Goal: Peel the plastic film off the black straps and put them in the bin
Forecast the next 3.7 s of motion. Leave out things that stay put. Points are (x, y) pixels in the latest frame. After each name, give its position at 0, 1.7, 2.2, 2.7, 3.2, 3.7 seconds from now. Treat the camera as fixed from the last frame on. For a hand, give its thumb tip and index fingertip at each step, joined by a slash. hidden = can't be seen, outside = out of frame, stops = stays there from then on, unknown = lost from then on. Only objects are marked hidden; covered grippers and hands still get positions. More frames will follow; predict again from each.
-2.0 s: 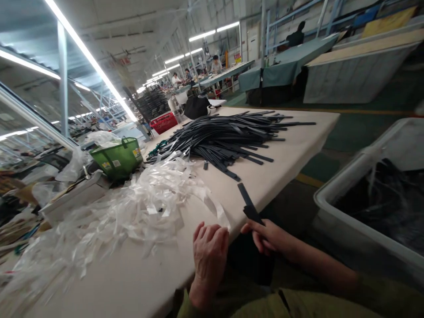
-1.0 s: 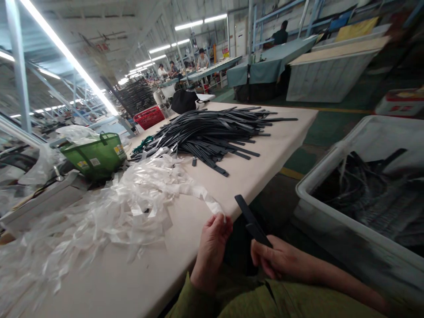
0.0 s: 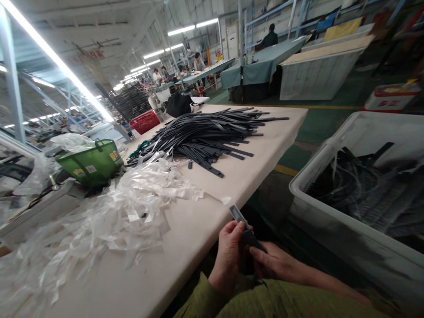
black strap: (245, 230) (246, 224) (249, 227) (250, 223) (251, 224) (267, 244)
black strap: hidden hidden hidden (330, 270) (341, 261) hidden
clear plastic sleeve: (233, 212) (229, 209) (229, 211) (233, 209) (247, 220) (267, 244)
left hand: (244, 221)/(245, 227) (283, 251)/(282, 253) (293, 260)/(290, 258) (292, 252)/(288, 255) (283, 247)/(285, 255) (220, 192)/(226, 193)

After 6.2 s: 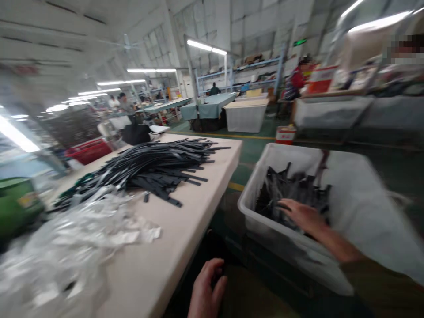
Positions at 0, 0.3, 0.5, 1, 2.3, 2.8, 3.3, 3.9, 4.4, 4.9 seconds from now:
black strap: hidden (234, 258) (212, 263) (186, 263) (163, 238) (159, 237) (191, 247) (198, 268) stops
black strap: hidden hidden hidden (172, 263) hidden (149, 235) hidden hidden hidden hidden
clear plastic sleeve: hidden hidden hidden (127, 236) (141, 250) (143, 257) (137, 254) (143, 252) stops
left hand: (225, 276)/(224, 264) (232, 272)/(224, 249) (220, 270)/(220, 263) (168, 257)/(175, 247) (152, 284)/(160, 273) (164, 280)/(170, 275) (161, 262)/(164, 270) (166, 252)/(169, 255) (168, 252)/(170, 256) (169, 251)/(171, 254)
right hand: (281, 209)/(276, 206) (237, 254)/(239, 263) (206, 280)/(209, 289) (200, 274)/(200, 293) (159, 255)/(166, 274) (158, 265)/(165, 266) (195, 263)/(201, 279) (201, 282)/(212, 298) stops

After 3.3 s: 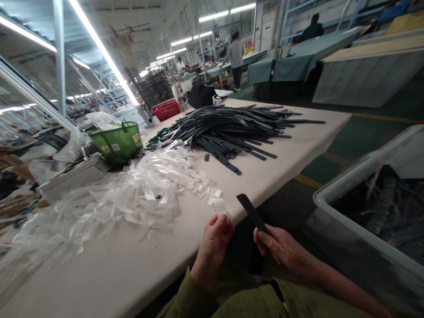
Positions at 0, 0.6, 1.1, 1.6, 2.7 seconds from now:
black strap: (253, 216) (254, 235) (257, 232) (254, 233) (255, 237)
clear plastic sleeve: (212, 200) (216, 200) (218, 201) (218, 202) (220, 204)
left hand: (226, 214)/(224, 221) (231, 209)/(230, 212) (232, 210)/(231, 213) (233, 209)/(231, 212) (235, 214)/(234, 216)
right hand: (257, 231)/(258, 246) (257, 248)/(264, 265) (260, 246)/(265, 263) (258, 247)/(265, 265) (256, 248)/(264, 266)

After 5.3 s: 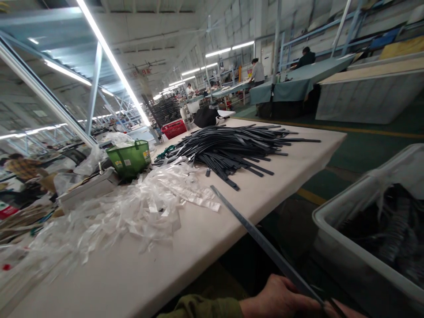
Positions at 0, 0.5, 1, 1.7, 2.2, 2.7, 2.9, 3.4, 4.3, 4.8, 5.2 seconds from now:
black strap: (268, 247) (269, 247) (266, 245) (273, 252) (262, 289) (272, 313) (269, 312) (308, 276) outside outside hidden
black strap: hidden hidden hidden hidden (339, 280) (346, 227) (364, 234) (333, 247) outside (421, 267) (408, 243)
clear plastic sleeve: (258, 237) (253, 230) (251, 227) (264, 241) (262, 289) (272, 313) (269, 312) (308, 276) outside outside hidden
left hand: (324, 307)/(318, 303) (326, 312)/(322, 303) (320, 301)/(314, 300) (262, 234)/(267, 232) (251, 209)/(255, 208) (272, 254)/(278, 261) (273, 257)/(278, 263) (300, 261)/(302, 274) unknown

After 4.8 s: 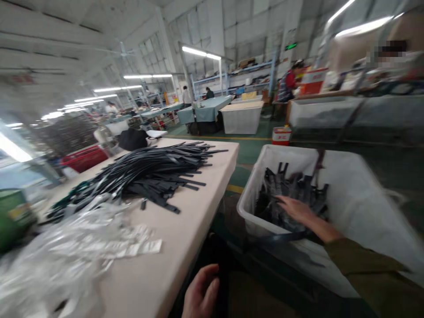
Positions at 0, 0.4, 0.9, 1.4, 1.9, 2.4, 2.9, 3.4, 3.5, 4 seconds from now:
black strap: (283, 219) (274, 208) (230, 245) (189, 261) (180, 250) (180, 254) (181, 241) (177, 251) (180, 252) (196, 277)
clear plastic sleeve: hidden (131, 249) (131, 249) (146, 277) (148, 273) (143, 270) (147, 249) (153, 260) (156, 261) (144, 265)

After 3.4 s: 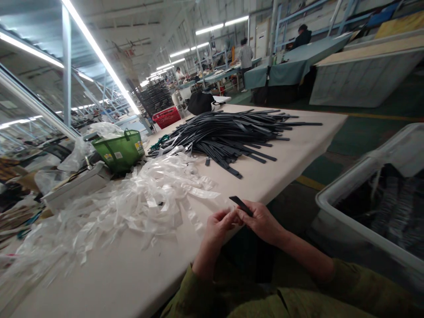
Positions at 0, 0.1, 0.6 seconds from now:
black strap: (244, 208) (246, 210) (258, 236)
right hand: (236, 211)/(239, 218) (237, 211)/(242, 219) (250, 237)/(255, 259)

